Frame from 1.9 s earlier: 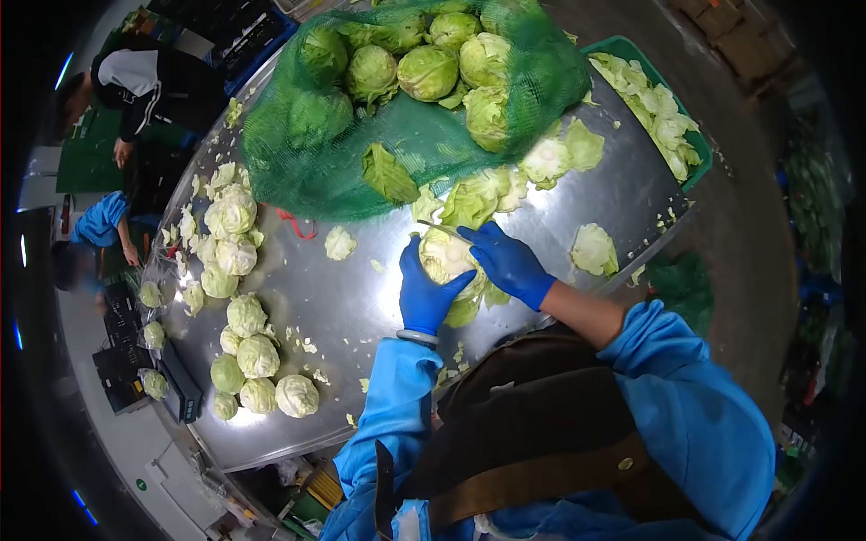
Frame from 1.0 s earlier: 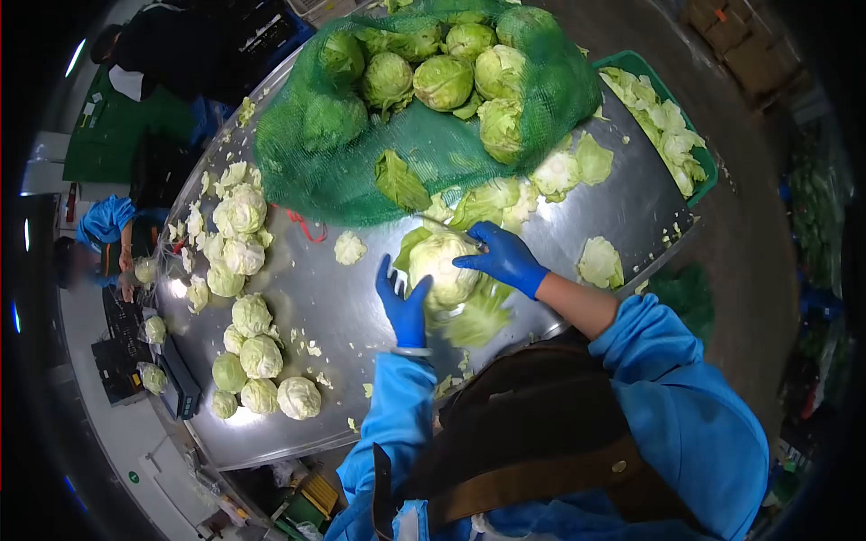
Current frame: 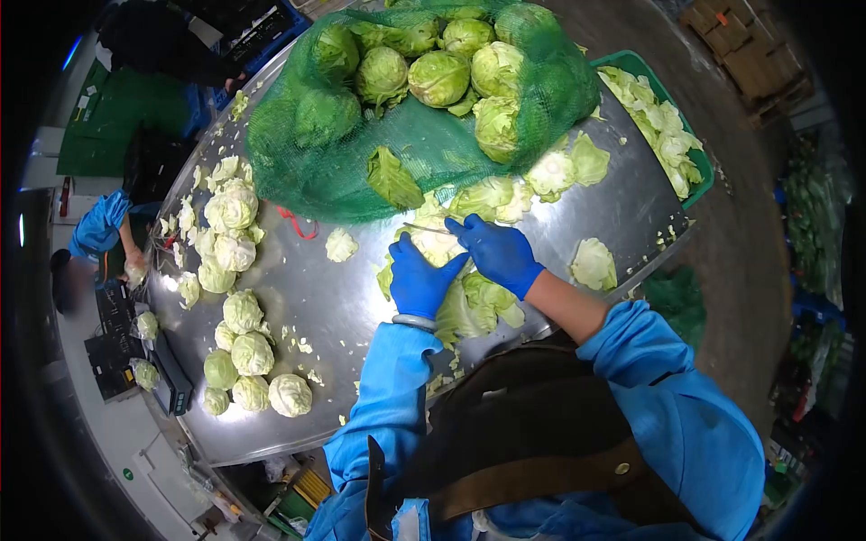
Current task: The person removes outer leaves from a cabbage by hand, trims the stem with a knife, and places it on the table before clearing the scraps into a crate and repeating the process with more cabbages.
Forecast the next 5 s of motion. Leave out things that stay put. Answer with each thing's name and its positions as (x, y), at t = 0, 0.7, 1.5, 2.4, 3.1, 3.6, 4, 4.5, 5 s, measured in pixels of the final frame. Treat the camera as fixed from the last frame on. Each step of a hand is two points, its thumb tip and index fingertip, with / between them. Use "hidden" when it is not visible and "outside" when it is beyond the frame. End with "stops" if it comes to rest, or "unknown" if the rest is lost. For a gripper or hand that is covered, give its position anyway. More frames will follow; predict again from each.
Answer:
pale green cabbage: (434, 249) (443, 274) (439, 275) (454, 274) (479, 255) (470, 276) (465, 284) (462, 276) (451, 275)
curved knife: (441, 230) (470, 196) (461, 236) (460, 244) (490, 248) (487, 240) (504, 231) (499, 246) (519, 237)
left hand: (463, 258)/(404, 233) (464, 300)/(409, 263) (460, 298)/(413, 249) (454, 303)/(438, 283) (503, 272)/(449, 234) (492, 300)/(444, 257) (484, 308)/(432, 272) (481, 295)/(428, 263) (469, 297)/(422, 260)
right hand: (467, 241)/(451, 225) (458, 228)/(474, 212) (451, 272)/(468, 255) (470, 285)/(473, 243) (522, 277)/(506, 249) (488, 245)/(494, 235) (491, 249)/(507, 223) (501, 282)/(502, 261) (516, 276)/(514, 254)

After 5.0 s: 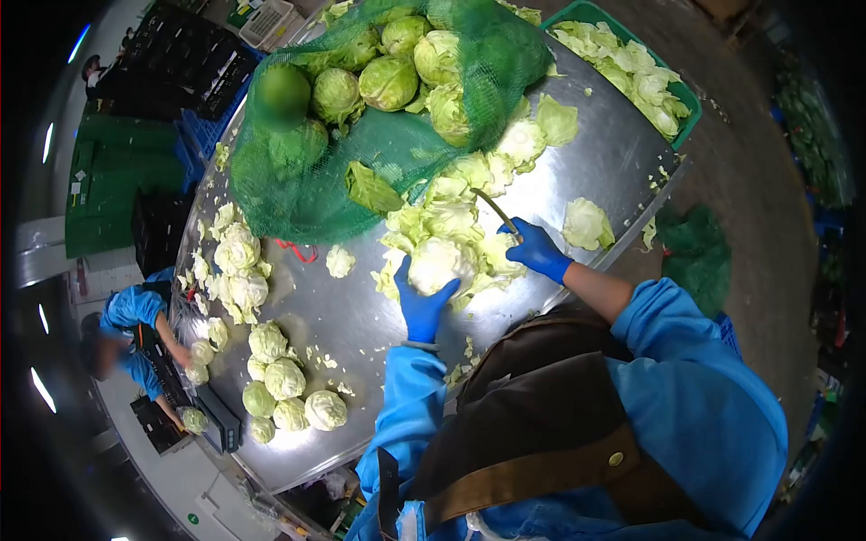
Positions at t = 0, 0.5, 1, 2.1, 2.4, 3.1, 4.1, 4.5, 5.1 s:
pale green cabbage: (438, 268) (438, 273) (408, 266) (428, 292) (420, 286) (432, 275) (386, 297) (414, 306) (409, 311)
curved knife: (501, 215) (514, 208) (515, 166) (456, 224) (460, 245) (414, 220) (385, 305) (409, 291) (421, 224)
pile of loose cabbage leaves: (457, 196) (457, 196) (471, 196) (488, 193) stops
left hand: (459, 285)/(409, 259) (455, 282)/(408, 249) (439, 301)/(360, 255) (456, 343)/(363, 271) (453, 310)/(384, 272) (463, 292)/(398, 268) (362, 308)/(378, 283) (390, 308)/(402, 296) (374, 331)/(393, 299)
right hand: (505, 254)/(500, 233) (521, 252)/(517, 226) (496, 189)/(502, 157) (459, 235)/(482, 270) (449, 256)/(445, 248) (440, 231)/(430, 215) (407, 318)/(391, 261) (429, 289)/(423, 273) (422, 265)/(416, 245)

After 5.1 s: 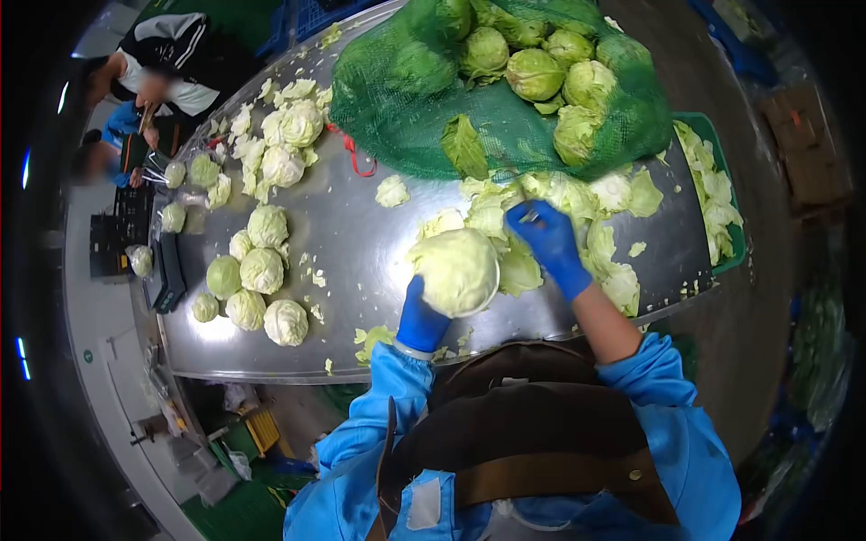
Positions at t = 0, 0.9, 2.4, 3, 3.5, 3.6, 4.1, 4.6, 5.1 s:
pale green cabbage: (456, 272) (451, 277) (453, 247) (472, 243) (457, 275) (446, 283) (447, 254) (318, 258) (273, 242)
curved knife: (524, 203) (450, 251) (482, 246) (479, 233) (484, 238) (473, 253) (434, 307) (509, 270) (449, 257)
pile of loose cabbage leaves: (549, 211) (549, 211) (549, 211) (549, 211) (549, 211) (549, 211) (549, 211) (549, 211) (543, 228)
left hand: (416, 271)/(443, 253) (432, 297)/(433, 234) (476, 265)/(423, 230) (500, 260)/(449, 222) (453, 283)/(432, 259) (427, 273)/(434, 266) (416, 256)/(447, 242) (299, 261)/(307, 255) (260, 236)/(257, 247)
right hand: (503, 238)/(505, 217) (472, 261)/(483, 218) (499, 269)/(496, 241) (513, 257)/(493, 228) (479, 251)/(492, 248) (480, 248)/(487, 244) (465, 288)/(456, 265) (505, 283)/(498, 254) (459, 271)/(448, 253)

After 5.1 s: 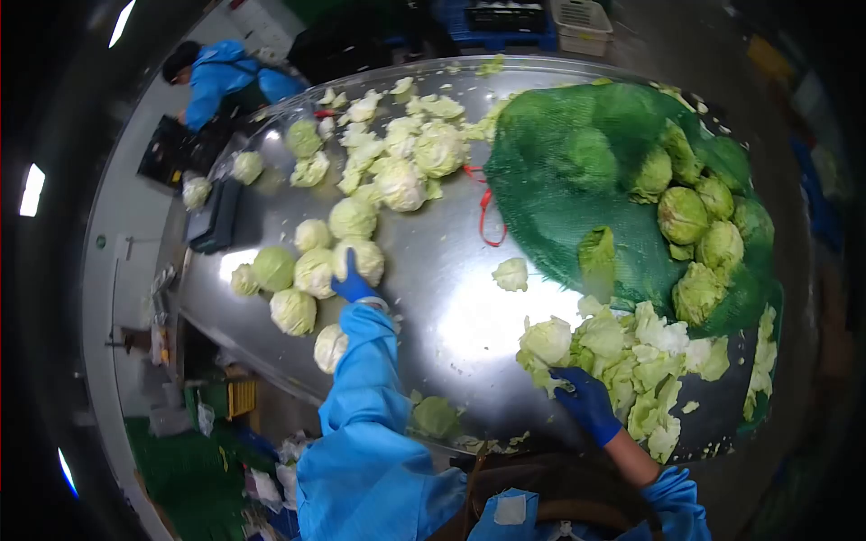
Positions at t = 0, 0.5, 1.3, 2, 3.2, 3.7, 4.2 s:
pale green cabbage: (359, 262) (350, 211) hidden hidden hidden hidden hidden
curved knife: (555, 376) hidden hidden (689, 207) (600, 393) hidden hidden
green cabbage: (647, 128) (647, 128) (644, 123) (672, 176) (589, 369) (589, 360) (582, 364)
pile of loose cabbage leaves: (622, 357) (623, 378) (698, 373) stops
left hand: (348, 250)/(338, 257) (371, 191)/(350, 183) (651, 127)/(637, 97) (671, 180)/(652, 143) (587, 397)/(584, 329) (589, 390)/(585, 324) (575, 392)/(573, 324)
right hand: (559, 393)/(556, 372) (563, 395)/(558, 373) (655, 407)/(655, 385) (670, 215)/(675, 211) (597, 411)/(599, 402) (599, 381)/(596, 378) (589, 382)/(586, 379)

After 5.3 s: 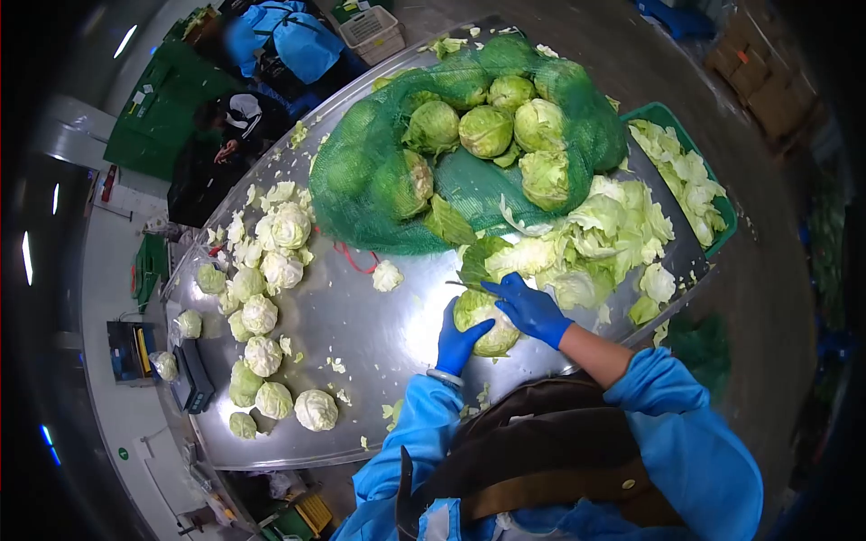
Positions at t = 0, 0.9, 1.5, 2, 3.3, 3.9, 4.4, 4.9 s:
curved knife: (476, 288) (511, 280) (504, 266) (500, 255) (487, 263) hidden hidden (490, 301)
green cabbage: (487, 322) (488, 307) (486, 303) (486, 307) (467, 324) (478, 314) (478, 336) (484, 342)
left hand: (490, 321)/(460, 297) (496, 319)/(454, 297) (495, 314)/(456, 296) (492, 316)/(452, 296) (464, 329)/(442, 317) (475, 316)/(446, 306) (482, 352)/(439, 329) (434, 320)/(425, 317)
right hand: (498, 302)/(488, 283) (510, 297)/(507, 276) (516, 292)/(506, 272) (517, 275)/(520, 260) (501, 283)/(494, 266) (503, 286)/(497, 271) (498, 295)/(505, 278) (491, 338)/(497, 314)

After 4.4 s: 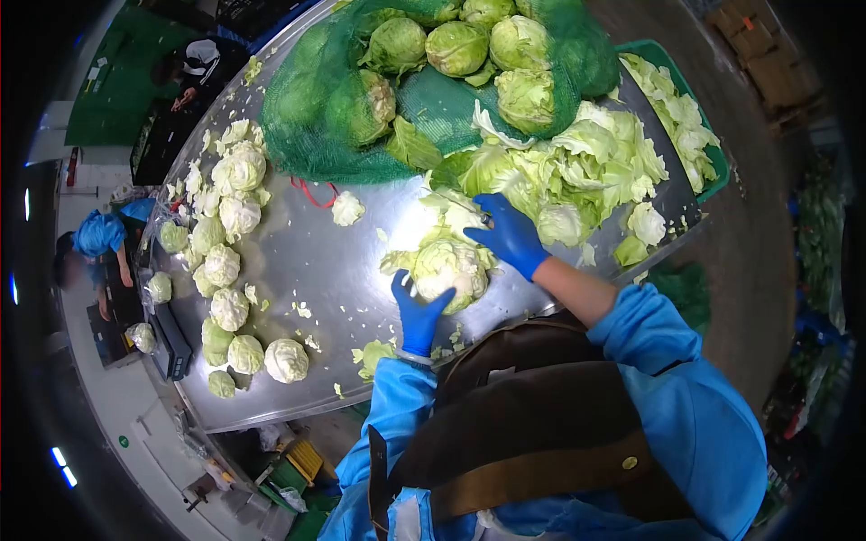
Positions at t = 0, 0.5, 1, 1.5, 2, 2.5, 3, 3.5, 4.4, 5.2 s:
curved knife: hidden (460, 234) (457, 258) (462, 214) (461, 229) (474, 202) (449, 237) (462, 216) (452, 242) hidden
green cabbage: (448, 273) (454, 281) (441, 303) (452, 257) (456, 244) (452, 276) (456, 276) (458, 277) (431, 285) (457, 265)
left hand: (453, 291)/(405, 266) (398, 255)/(389, 252) (427, 287)/(414, 272) (428, 269)/(413, 259) (482, 260)/(426, 232) (469, 302)/(419, 259) (455, 302)/(420, 250) (459, 305)/(428, 255) (404, 287)/(429, 267) (470, 295)/(429, 239)
right hand: (469, 228)/(477, 208) (463, 277)/(468, 248) (457, 263)/(464, 260) (467, 250)/(471, 222) (500, 243)/(479, 221) (480, 225)/(491, 202) (465, 263)/(457, 234) (460, 250)/(465, 222) (447, 271)/(444, 222) (475, 198)/(479, 184)

